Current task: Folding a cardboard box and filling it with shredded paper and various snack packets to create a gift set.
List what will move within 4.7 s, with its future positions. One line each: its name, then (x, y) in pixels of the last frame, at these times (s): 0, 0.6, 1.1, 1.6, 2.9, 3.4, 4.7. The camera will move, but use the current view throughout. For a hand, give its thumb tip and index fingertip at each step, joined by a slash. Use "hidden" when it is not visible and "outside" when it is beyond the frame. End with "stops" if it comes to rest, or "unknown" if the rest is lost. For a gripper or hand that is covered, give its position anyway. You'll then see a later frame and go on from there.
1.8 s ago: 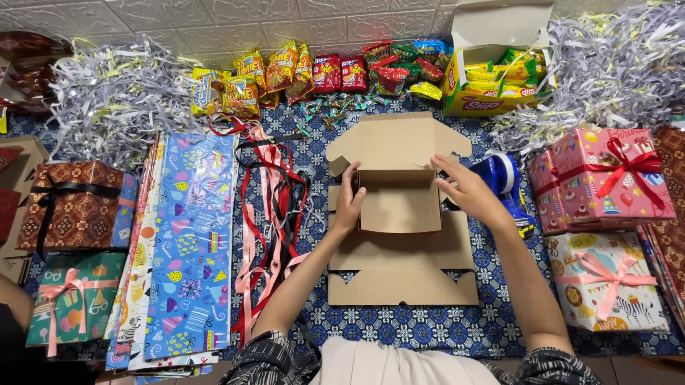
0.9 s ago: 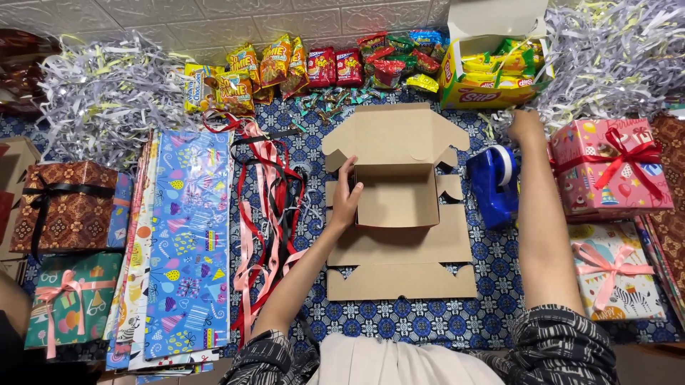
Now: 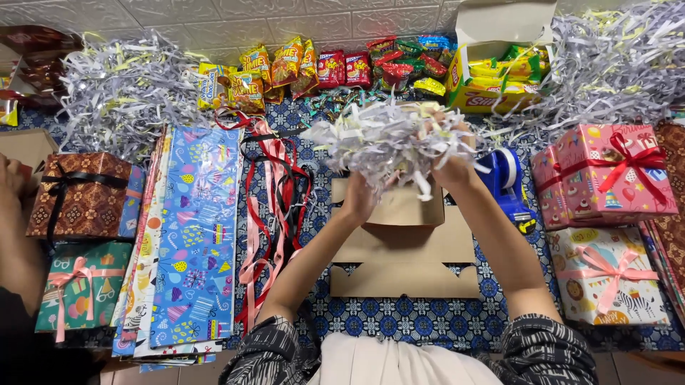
bunch of shredded paper: (391, 141) (388, 134) (427, 141) (399, 196) (415, 187) (418, 186) (412, 198)
left hand: (356, 163)/(380, 156) (407, 163)/(411, 167) (412, 181)/(418, 164) (385, 185)/(389, 175) (392, 198)/(399, 160) (402, 199)/(404, 167) (408, 225)/(413, 195)
right hand: (410, 129)/(407, 134) (412, 167)/(424, 132) (436, 152)/(432, 151) (417, 225)/(406, 205) (441, 168)/(434, 150) (454, 159)/(447, 153) (626, 79)/(640, 60)

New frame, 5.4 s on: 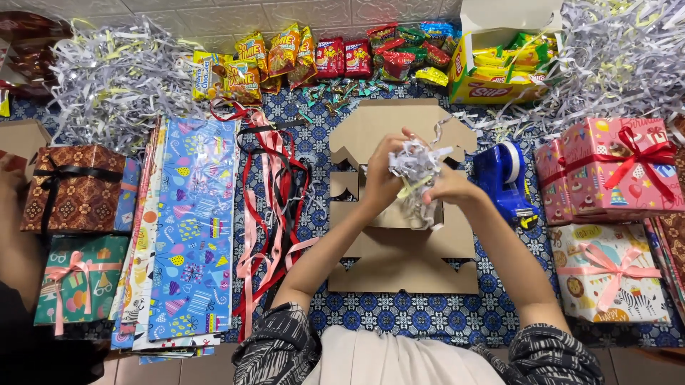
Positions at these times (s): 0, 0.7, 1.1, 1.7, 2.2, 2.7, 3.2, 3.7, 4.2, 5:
bunch of shredded paper: (415, 176) (396, 202) (400, 204) (402, 200) (407, 195) (412, 196) (410, 194) (412, 195) (409, 199) (399, 192)
left hand: (412, 158)/(414, 151) (375, 204)/(394, 169) (388, 226)/(394, 198) (388, 185)/(383, 180) (408, 198)/(408, 147) (414, 206)/(410, 159) (389, 204)/(392, 208) (393, 208)/(395, 205) (395, 212)/(396, 205) (417, 212)/(413, 162)
right hand: (413, 204)/(391, 142) (422, 217)/(398, 191) (418, 220)/(402, 200) (377, 216)/(383, 196) (417, 180)/(402, 172) (428, 174)/(414, 166) (572, 42)/(580, 29) (640, 48)/(674, 14) (461, 185)/(423, 147) (387, 156)/(403, 161)

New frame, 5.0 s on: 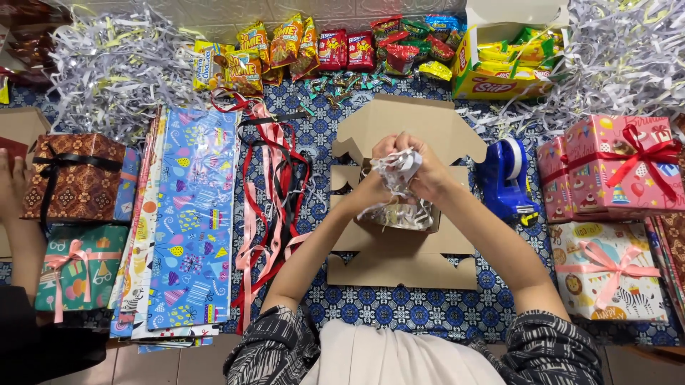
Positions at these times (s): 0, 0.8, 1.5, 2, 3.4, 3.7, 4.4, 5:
bunch of shredded paper: (399, 187) (408, 204) (404, 205) (400, 201) (392, 205) (389, 201) stops
left hand: (417, 208)/(414, 158) (389, 206)/(398, 202) (384, 216)/(387, 201) (382, 207)/(385, 198) (357, 200)/(358, 191) stops
right hand: (388, 151)/(404, 156) (439, 200)/(437, 194) (432, 193)/(406, 169) (392, 209)/(385, 200) (378, 213)/(359, 198) (382, 218)/(383, 208) (385, 187)/(385, 186) (385, 191)/(379, 186)

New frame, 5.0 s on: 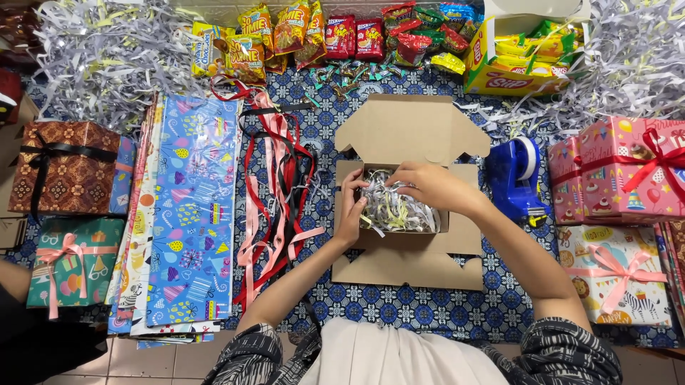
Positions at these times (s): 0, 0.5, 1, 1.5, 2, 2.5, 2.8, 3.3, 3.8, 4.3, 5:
bunch of shredded paper: (398, 205) (403, 197) (403, 198) (399, 208) (398, 203) (398, 204) (398, 208) (396, 207) (405, 193) stops
left hand: (365, 197)/(368, 188) (348, 194)/(370, 188) (346, 193)/(370, 187) (358, 192)/(368, 187) (362, 191)/(368, 187) (361, 191)/(368, 187) (362, 192)/(369, 187) (362, 192)/(368, 187) (370, 198)/(371, 190) (285, 116)/(287, 112) (210, 46)/(190, 47)
right hand: (397, 191)/(391, 185) (380, 215)/(376, 212) (376, 222)/(371, 222) (398, 202)/(381, 191) (411, 218)/(419, 221) (417, 196)/(425, 200) (371, 206)/(368, 179) (395, 212)/(398, 205) (443, 219)/(443, 208) stops

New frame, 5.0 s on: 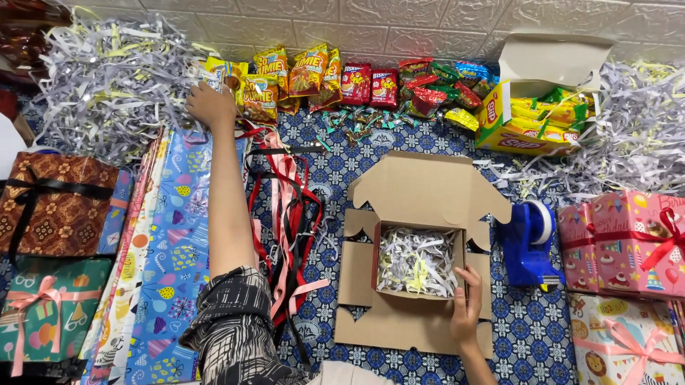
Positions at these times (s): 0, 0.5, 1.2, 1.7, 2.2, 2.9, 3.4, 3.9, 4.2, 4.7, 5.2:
open cardboard box: (423, 236) (424, 237) (426, 243) (432, 252) (432, 252) (432, 252) (425, 240) stops
large yellow Choco snack packet: (223, 78) (214, 71) (179, 56) (442, 308) (439, 303) (442, 309) (417, 285) (415, 289) (425, 291) (422, 278) (420, 281)
left hand: (224, 86)/(202, 85) (207, 83)/(190, 76) (199, 80)/(177, 83) (409, 297)/(424, 296) (425, 302)/(402, 278) (398, 288)/(411, 263) (382, 288)/(382, 261) (389, 289)/(378, 259) (419, 331)/(429, 269) (409, 305)/(429, 263) (404, 294)/(429, 262)
right hand: (460, 288)/(456, 270) (461, 288)/(458, 271) (459, 292)/(461, 272) (434, 326)/(458, 269) (439, 306)/(453, 278) (431, 304)/(434, 265) (417, 289)/(415, 247) (415, 299)/(404, 260) (419, 317)/(415, 273) (434, 305)/(432, 263) (457, 137)/(461, 144)

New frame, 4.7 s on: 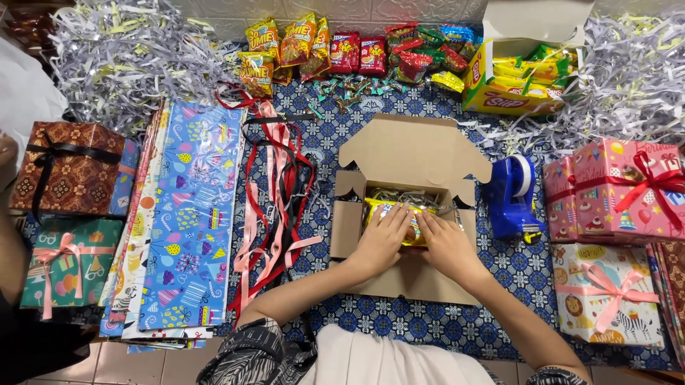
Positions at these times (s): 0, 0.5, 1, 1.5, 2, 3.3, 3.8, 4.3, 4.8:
small yellow snack packet: (447, 81) (442, 80) (450, 64) (431, 197) (421, 196) (418, 196) (417, 195) (420, 199) (428, 204)
left hand: (396, 255)/(412, 212) (391, 245)/(412, 212) (389, 243)/(411, 211) (390, 242)/(411, 214) (394, 243)/(412, 224) (399, 244)/(420, 222) (402, 238)/(414, 218) (399, 242)/(414, 220) (404, 251)/(415, 217)
right hand: (420, 255)/(417, 215) (436, 90)/(441, 98) (454, 84)/(457, 85) (435, 205)/(446, 209) (417, 199)/(426, 188) (422, 199)/(423, 189) (425, 197)/(428, 192) (423, 202)/(425, 196) (393, 133)/(400, 124)

